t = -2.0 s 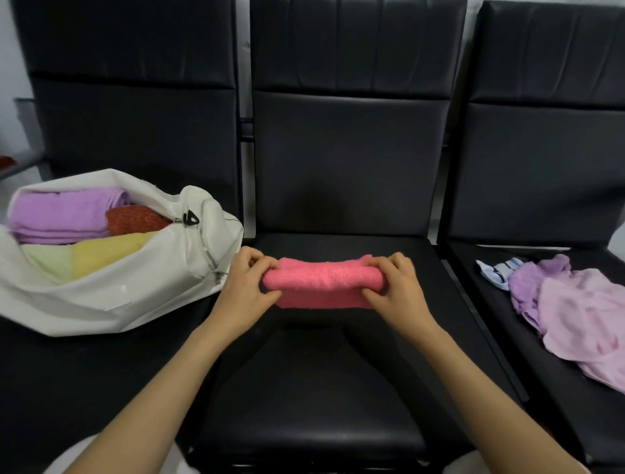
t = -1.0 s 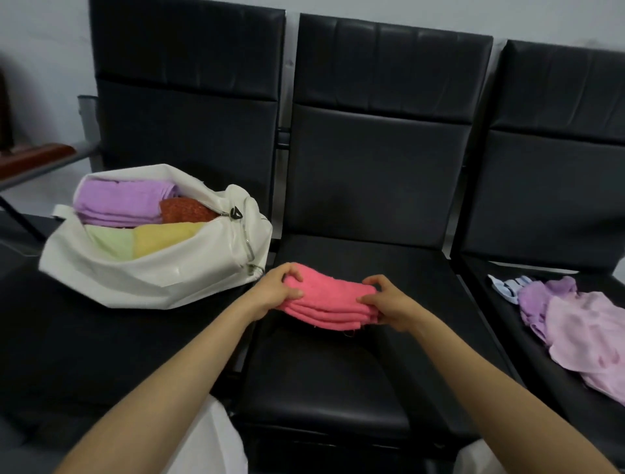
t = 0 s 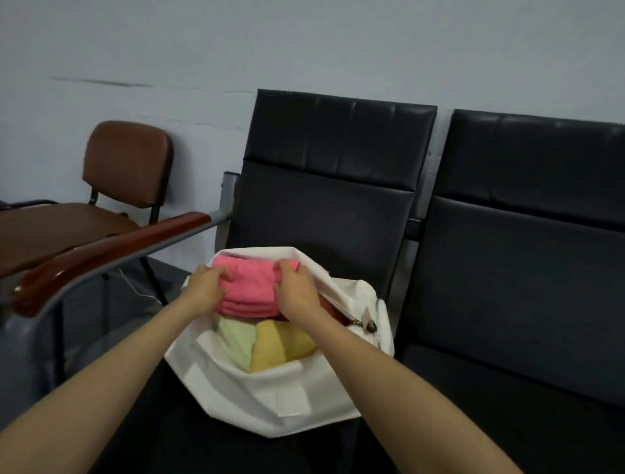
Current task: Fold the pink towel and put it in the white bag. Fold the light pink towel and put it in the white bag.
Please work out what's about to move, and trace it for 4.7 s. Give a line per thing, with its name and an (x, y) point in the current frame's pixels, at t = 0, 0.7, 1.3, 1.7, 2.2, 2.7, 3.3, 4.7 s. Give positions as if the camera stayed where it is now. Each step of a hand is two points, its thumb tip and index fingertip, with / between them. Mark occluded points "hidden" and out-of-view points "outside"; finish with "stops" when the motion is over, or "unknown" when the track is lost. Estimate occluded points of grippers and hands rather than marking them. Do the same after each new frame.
bright pink towel: (251, 284) (249, 288) (233, 277) stops
left hand: (221, 291)/(229, 282) (244, 298)/(235, 281) (519, 380)/(502, 340) outside outside outside outside outside
right hand: (280, 282)/(277, 269) (267, 300)/(261, 298) (582, 383)/(576, 343) outside outside outside outside outside/(609, 457)

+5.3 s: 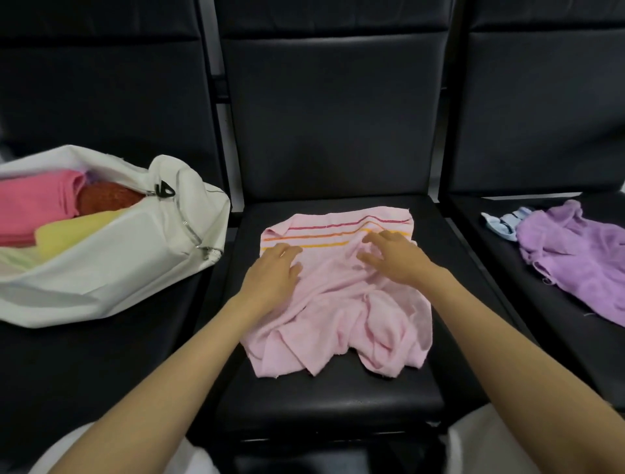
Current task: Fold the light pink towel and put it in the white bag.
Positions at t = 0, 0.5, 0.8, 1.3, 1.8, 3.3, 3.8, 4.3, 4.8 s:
light pink striped towel: (337, 291) (339, 282) (337, 280) (338, 274) (338, 261) (358, 311) (346, 308) (340, 282) (337, 289)
left hand: (298, 263)/(299, 249) (294, 238)/(291, 236) (276, 228)/(265, 217) (298, 260)/(286, 243) (294, 278)/(281, 272) (273, 252)/(263, 267) (284, 298)/(278, 287) (268, 276)/(253, 239) (280, 349)/(275, 328)
right hand: (360, 254)/(364, 246) (368, 235)/(372, 225) (368, 233)/(374, 220) (362, 255)/(384, 248) (382, 261)/(391, 263) (444, 236)/(462, 255) (426, 260)/(444, 278) (395, 270)/(400, 253) (408, 326)/(405, 319)

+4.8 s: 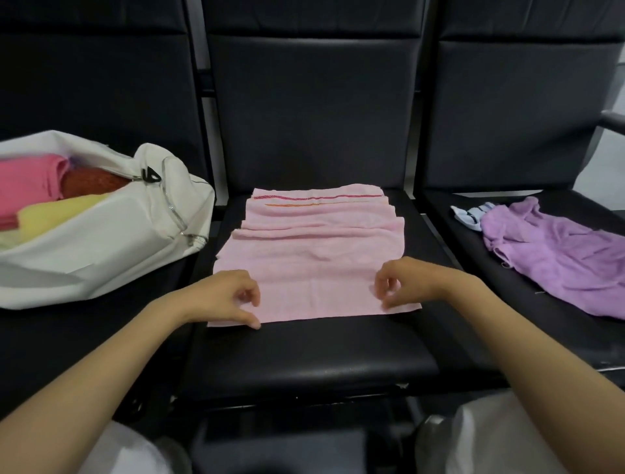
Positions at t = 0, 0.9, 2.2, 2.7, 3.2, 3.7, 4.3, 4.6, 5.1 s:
light pink striped towel: (314, 258) (316, 248) (322, 306) (315, 294) (317, 312) (315, 314) (319, 202) (330, 139) (332, 253)
left hand: (262, 326)/(258, 307) (223, 258)/(225, 249) (165, 189)/(181, 160) (222, 183)/(226, 177) (245, 230)/(240, 215) (237, 235)/(236, 234) (200, 102)/(197, 97) (160, 52)/(128, 40) (174, 81)/(188, 67)
right hand: (382, 303)/(379, 297) (409, 251)/(400, 250) (494, 162)/(467, 155) (410, 185)/(395, 186) (373, 224)/(377, 215) (382, 229)/(384, 226) (444, 91)/(451, 90) (521, 30)/(540, 12) (521, 77)/(493, 73)

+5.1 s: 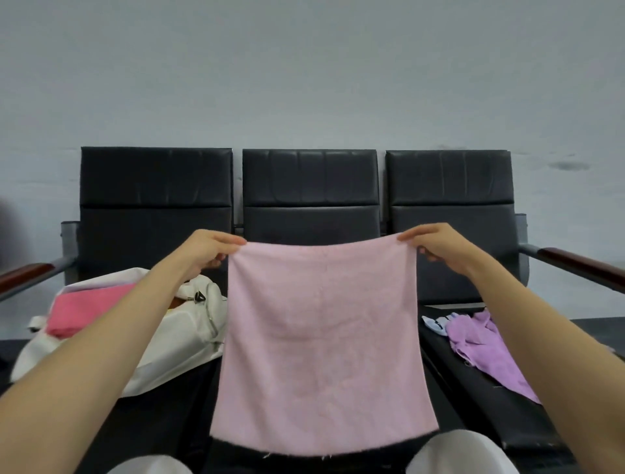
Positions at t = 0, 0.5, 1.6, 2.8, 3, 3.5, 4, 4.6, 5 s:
light pink striped towel: (322, 344) (317, 275) (323, 372) (317, 372) (317, 372) (313, 370) (329, 366) (337, 369) (333, 370)
left hand: (239, 250)/(247, 243) (243, 251)/(247, 243) (264, 349)/(264, 334) (283, 367)/(286, 356) (250, 364)/(254, 351) (250, 350)/(245, 352) (324, 328)/(333, 317) (316, 338)/(320, 331) (322, 360)/(313, 344)
right hand: (413, 244)/(399, 243) (392, 243)/(385, 238) (389, 342)/(378, 338) (344, 364)/(346, 347) (343, 364)/(344, 346) (333, 378)/(329, 358) (352, 355)/(347, 351) (362, 348)/(362, 333) (333, 359)/(334, 343)

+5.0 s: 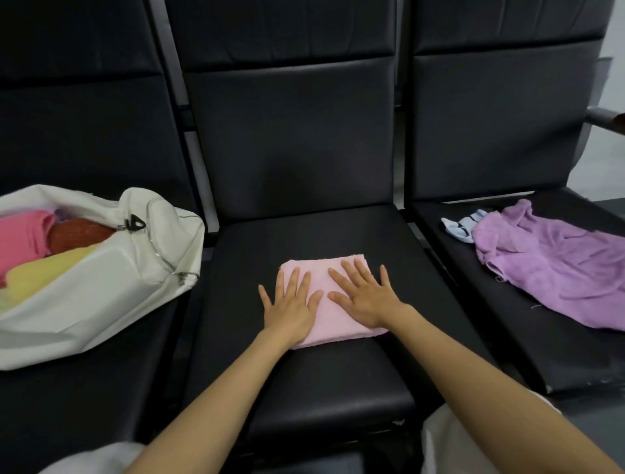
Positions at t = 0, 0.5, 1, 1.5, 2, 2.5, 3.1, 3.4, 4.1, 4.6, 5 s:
light pink striped towel: (330, 301) (291, 318) (293, 316) (288, 291) (288, 278) (291, 286) (285, 285) (214, 225) (21, 264) (27, 257) (40, 264)
left hand: (316, 290)/(304, 269) (274, 310)/(263, 284) (253, 319)/(232, 326) (243, 280)/(235, 259) (254, 289)/(246, 257) (250, 301)/(245, 287) (240, 295)/(237, 267) (164, 248)/(169, 226) outside outside outside
right hand: (329, 291)/(331, 265) (295, 306)/(296, 272) (316, 300)/(340, 302) (320, 264)/(327, 238) (315, 279)/(316, 243) (324, 282)/(321, 264) (312, 282)/(304, 263) (243, 230)/(230, 219) (2, 255)/outside (3, 254)/(4, 242) (2, 274)/(20, 264)

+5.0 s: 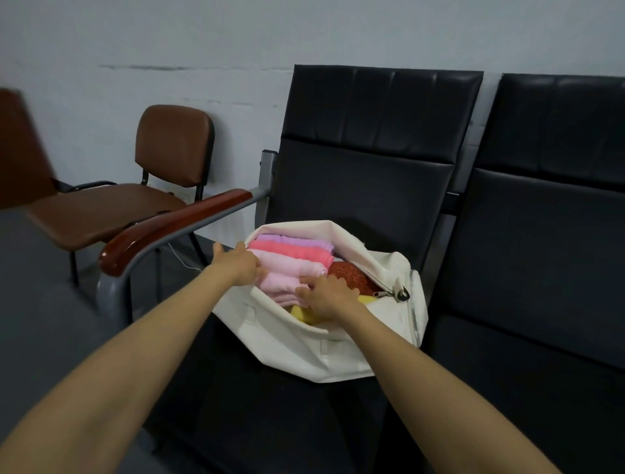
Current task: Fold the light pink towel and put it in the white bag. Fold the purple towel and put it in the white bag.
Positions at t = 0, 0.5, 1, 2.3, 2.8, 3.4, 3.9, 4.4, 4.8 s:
light pink striped towel: (285, 274) (269, 262) stops
left hand: (265, 264)/(260, 269) (350, 269)/(348, 255) outside outside outside outside outside/(530, 431) outside outside/(590, 459)
right hand: (299, 286)/(302, 279) (380, 286)/(381, 257) outside outside outside outside outside outside outside

